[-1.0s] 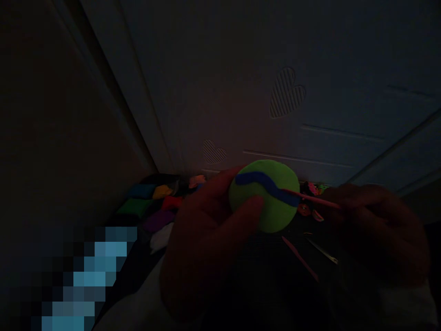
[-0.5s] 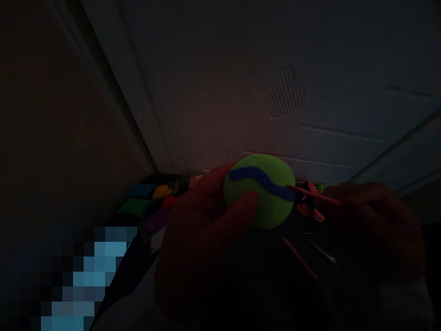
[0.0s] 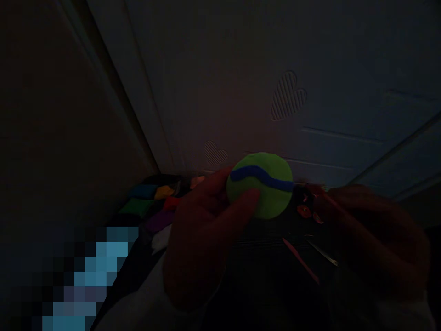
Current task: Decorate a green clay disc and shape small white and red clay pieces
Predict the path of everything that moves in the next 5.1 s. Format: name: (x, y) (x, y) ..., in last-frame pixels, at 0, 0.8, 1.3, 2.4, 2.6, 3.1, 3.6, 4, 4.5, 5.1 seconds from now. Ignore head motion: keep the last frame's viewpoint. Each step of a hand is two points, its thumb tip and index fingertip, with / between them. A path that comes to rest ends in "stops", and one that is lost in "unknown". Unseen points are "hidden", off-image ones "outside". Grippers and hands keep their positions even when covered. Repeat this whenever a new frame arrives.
green clay disc with blue stripe: (260, 185) (263, 183) (263, 185) (251, 188) (255, 187) (259, 189) (258, 191) stops
pink sculpting tool with paddle tip: (324, 195) (304, 198) (303, 200) (315, 207) (300, 207) (298, 200) (301, 199) (308, 200) (297, 208) (300, 201)
left hand: (262, 190)/(261, 169) (265, 190)/(266, 170) (264, 193)/(264, 172) (255, 191)/(254, 172) (258, 192)/(260, 170) (265, 200)/(265, 177) (266, 198)/(269, 172) (264, 199)/(269, 176) stops
right hand: (329, 217)/(331, 202) (314, 214)/(311, 202) (313, 216)/(312, 204) (323, 217)/(323, 209) (315, 221)/(313, 210) (312, 215)/(307, 204) (313, 213)/(311, 201) (320, 212)/(316, 203) (316, 219)/(311, 212) (313, 214)/(309, 205)

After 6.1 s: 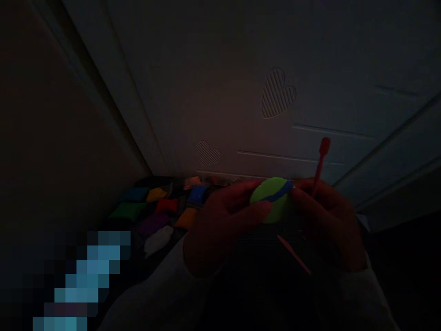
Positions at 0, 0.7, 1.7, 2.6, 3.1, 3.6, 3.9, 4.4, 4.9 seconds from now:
green clay disc with blue stripe: (271, 199) (253, 178) (234, 164) (231, 160) stops
pink sculpting tool with paddle tip: (320, 169) (311, 165) (263, 195) (256, 198) (253, 198) (256, 194) (256, 194) (258, 196) (259, 196)
left hand: (273, 201)/(276, 185) (246, 174)/(250, 172) (229, 171)/(231, 155) (225, 169)/(220, 155) stops
right hand: (289, 192)/(287, 194) (307, 183)/(287, 184) (273, 212)/(260, 209) (260, 216)/(251, 212) (254, 216)/(248, 211) (257, 215)/(248, 211) (256, 213)/(248, 208) (260, 212)/(251, 210) (263, 210)/(253, 209)

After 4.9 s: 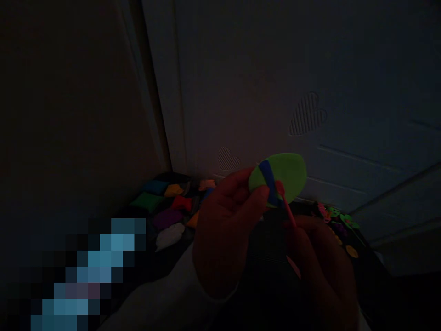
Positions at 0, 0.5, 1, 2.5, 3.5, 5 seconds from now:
right hand: (294, 230)/(282, 226) (293, 230)/(282, 226) (293, 232)/(283, 227) (288, 233)/(278, 229) (284, 235)/(274, 229) (302, 230)/(293, 227)

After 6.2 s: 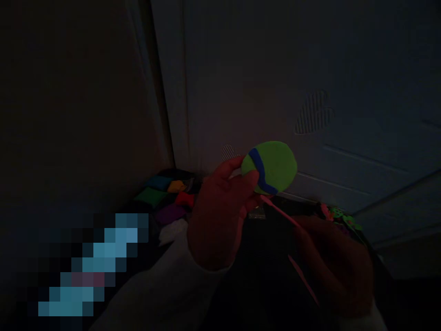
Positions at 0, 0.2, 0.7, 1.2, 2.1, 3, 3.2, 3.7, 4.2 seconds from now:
green clay disc with blue stripe: (269, 167) (271, 169) (274, 172) (277, 173) (274, 171) (278, 174) (276, 172) (280, 174) (274, 176)
pink sculpting tool with paddle tip: (286, 216) (284, 216) (286, 212) (290, 211) (293, 217) (293, 213) (291, 214) (295, 212) hidden
left hand: (262, 168)/(258, 159) (263, 169)/(260, 160) (270, 173)/(268, 163) (272, 175)/(269, 164) (266, 173)/(264, 162) (268, 178)/(269, 163) (267, 177)/(267, 161) (270, 181)/(269, 164) (268, 178)/(267, 167)
right hand: (297, 234)/(287, 224) (292, 234)/(283, 223) (296, 230)/(288, 222) (300, 228)/(291, 223) (308, 233)/(297, 231) (304, 226)/(295, 226) (304, 228)/(297, 229) (307, 225)/(296, 227) (323, 225)/(314, 226)

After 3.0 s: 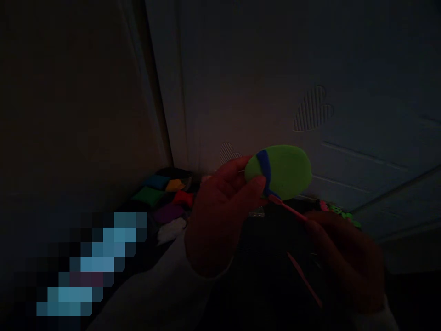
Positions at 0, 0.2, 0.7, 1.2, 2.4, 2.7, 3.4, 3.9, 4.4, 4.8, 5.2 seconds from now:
green clay disc with blue stripe: (278, 172) (277, 171) (280, 173) (275, 175) (254, 249) (254, 250) (252, 249) (253, 253) stops
pink sculpting tool with paddle tip: (293, 211) (291, 212) (295, 210) hidden (299, 213) (287, 249) (283, 242) (280, 237) (290, 234) stops
left hand: (269, 176)/(269, 161) (268, 176)/(267, 159) (270, 180)/(269, 162) (268, 177)/(267, 165) (240, 258)/(239, 233) (238, 257)/(240, 233) (236, 251)/(239, 236) (230, 237)/(229, 227) (233, 225)/(232, 215) (244, 225)/(242, 216) (239, 209)/(236, 202)
right hand: (304, 224)/(295, 225) (305, 227)/(297, 227) (307, 223)/(296, 225) (323, 223)/(314, 224) (286, 220)/(280, 218) (254, 259)/(253, 239) (252, 259)/(251, 239) (271, 242)/(272, 231) unknown

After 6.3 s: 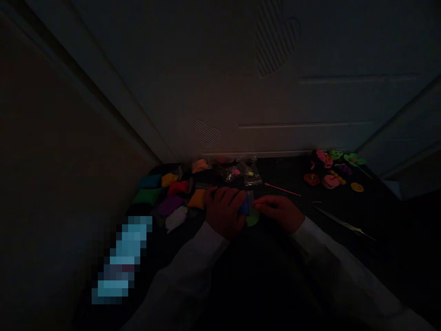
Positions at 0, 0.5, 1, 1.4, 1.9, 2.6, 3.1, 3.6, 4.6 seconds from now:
bag of blue clay: (245, 204) (247, 205) (258, 191) (258, 193) (257, 192) (252, 191) (252, 192) (253, 203) (252, 209)
left hand: (242, 209)/(245, 194) (247, 210)/(251, 189) (256, 206)/(254, 202) (253, 203)/(253, 202) (252, 201)/(253, 199) (255, 202)/(253, 200) (258, 206)/(254, 204) (263, 214)/(254, 189) (262, 218)/(254, 197)
right hand: (253, 207)/(250, 209) (253, 209)/(257, 212) (257, 209)/(255, 211) (255, 208)/(254, 212) (255, 207)/(254, 211) (255, 205)/(252, 206) (261, 201)/(259, 203) (258, 198)/(260, 203) (268, 199)/(269, 194)

